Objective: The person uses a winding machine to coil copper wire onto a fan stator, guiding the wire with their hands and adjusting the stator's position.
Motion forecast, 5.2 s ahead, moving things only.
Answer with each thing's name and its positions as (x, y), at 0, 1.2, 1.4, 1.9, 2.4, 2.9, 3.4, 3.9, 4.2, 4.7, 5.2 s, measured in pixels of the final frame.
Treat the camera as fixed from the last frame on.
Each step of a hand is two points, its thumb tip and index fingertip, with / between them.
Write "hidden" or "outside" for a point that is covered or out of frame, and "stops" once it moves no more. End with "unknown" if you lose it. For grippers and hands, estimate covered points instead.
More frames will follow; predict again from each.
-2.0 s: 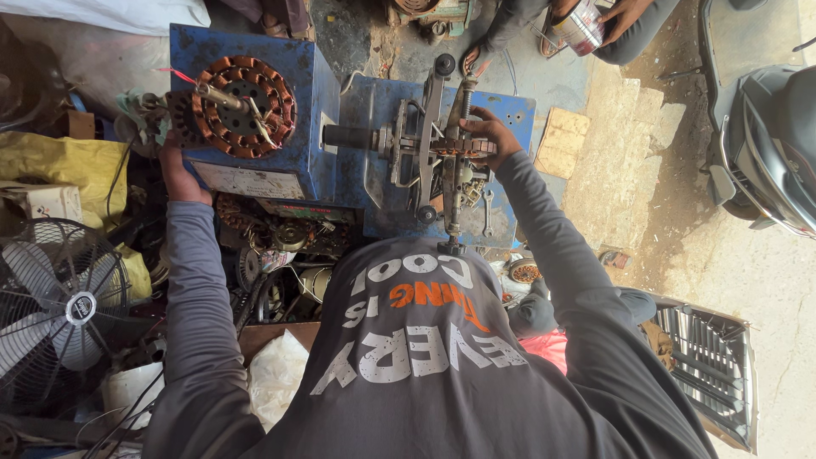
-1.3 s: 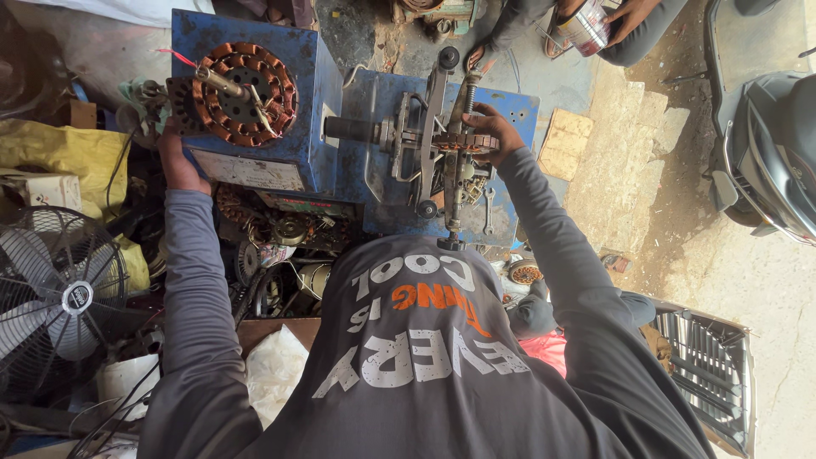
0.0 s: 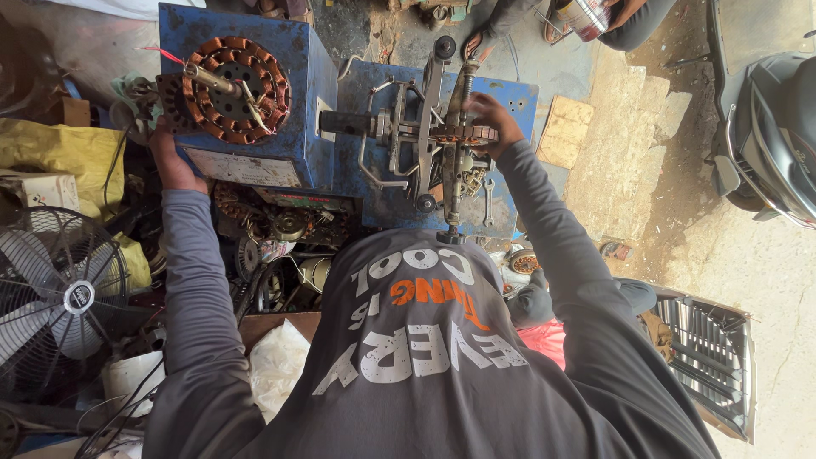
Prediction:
copper-wound fan stator: (464, 134) (481, 142) (484, 143) (487, 140) (497, 140) (505, 144) (496, 144) (492, 147) (487, 141) (474, 134) (467, 141)
left hand: (160, 121)/(178, 105) (514, 172)/(522, 142) (522, 150)/(536, 127) (459, 111)/(460, 118) (476, 174)/(479, 164) (491, 146)/(475, 144) (480, 102)/(469, 104) (489, 74)/(485, 65) (484, 66)/(475, 66) (479, 64)/(473, 61) (473, 73)/(479, 68)
right hand: (473, 114)/(476, 96) (477, 146)/(498, 130) (484, 147)/(507, 125) (497, 144)/(511, 127) (515, 155)/(527, 142) (491, 176)/(499, 154) (536, 150)/(519, 142) (512, 147)/(516, 138) (504, 137)/(511, 129) (497, 129)/(481, 126) (492, 135)/(480, 137)

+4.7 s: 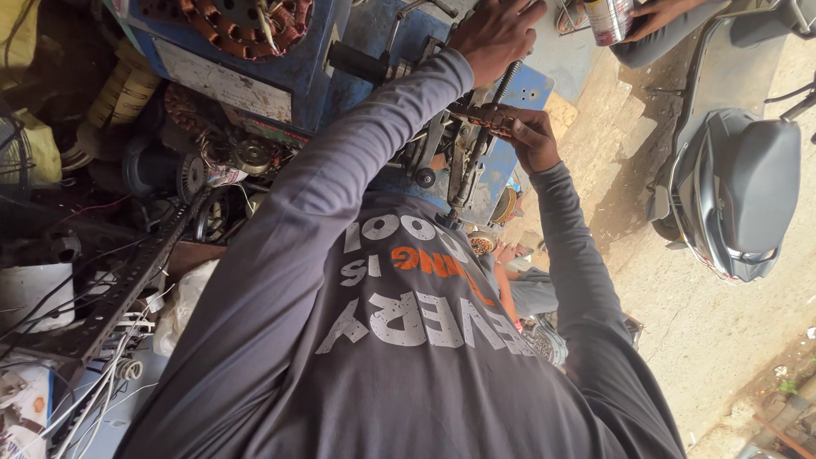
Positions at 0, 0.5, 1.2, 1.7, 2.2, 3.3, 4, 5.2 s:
left hand: (517, 44)/(512, 39) (506, 51)/(514, 48) (515, 58)/(514, 56) (517, 62)/(528, 49) (494, 73)/(504, 63) (93, 19)/(80, 15) (333, 153)/(339, 153) (140, 78)/(138, 74)
right hand: (516, 119)/(498, 111) (509, 123)/(495, 122) (500, 130)/(488, 122) (494, 122)/(485, 114) (502, 103)/(486, 100) (534, 93)/(513, 93) (513, 83)/(495, 85) (496, 84)/(498, 73)

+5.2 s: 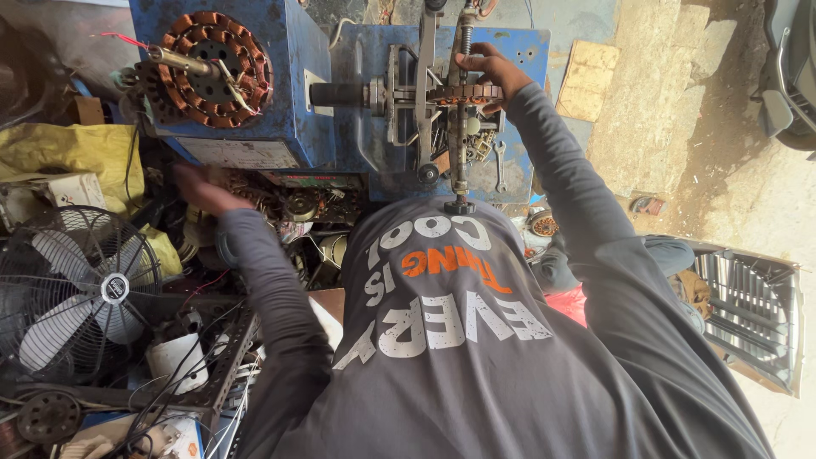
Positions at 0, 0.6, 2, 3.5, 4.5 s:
left hand: (182, 168)/(185, 165) (143, 102)/(155, 84) (145, 106)/(153, 89) (144, 102)/(158, 84) (142, 99)/(158, 83)

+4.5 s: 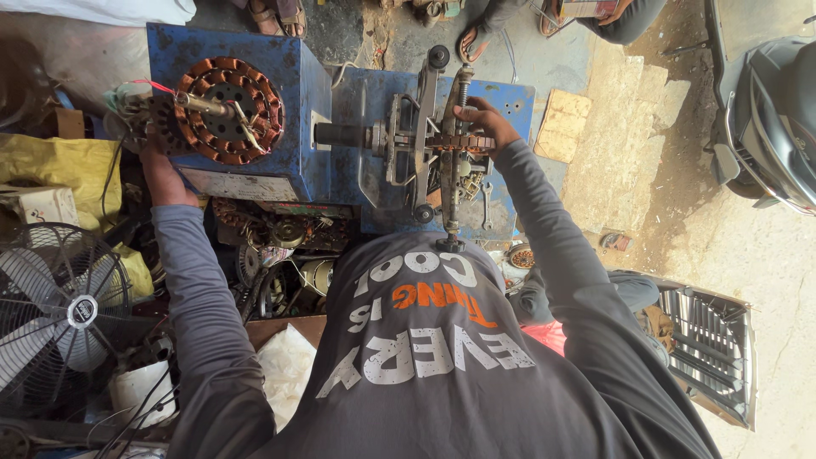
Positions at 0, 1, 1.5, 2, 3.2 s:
right hand: (459, 108)/(462, 101) (459, 110)/(461, 102) (457, 109)/(459, 102) (558, 87)/(561, 74) outside/(812, 342)

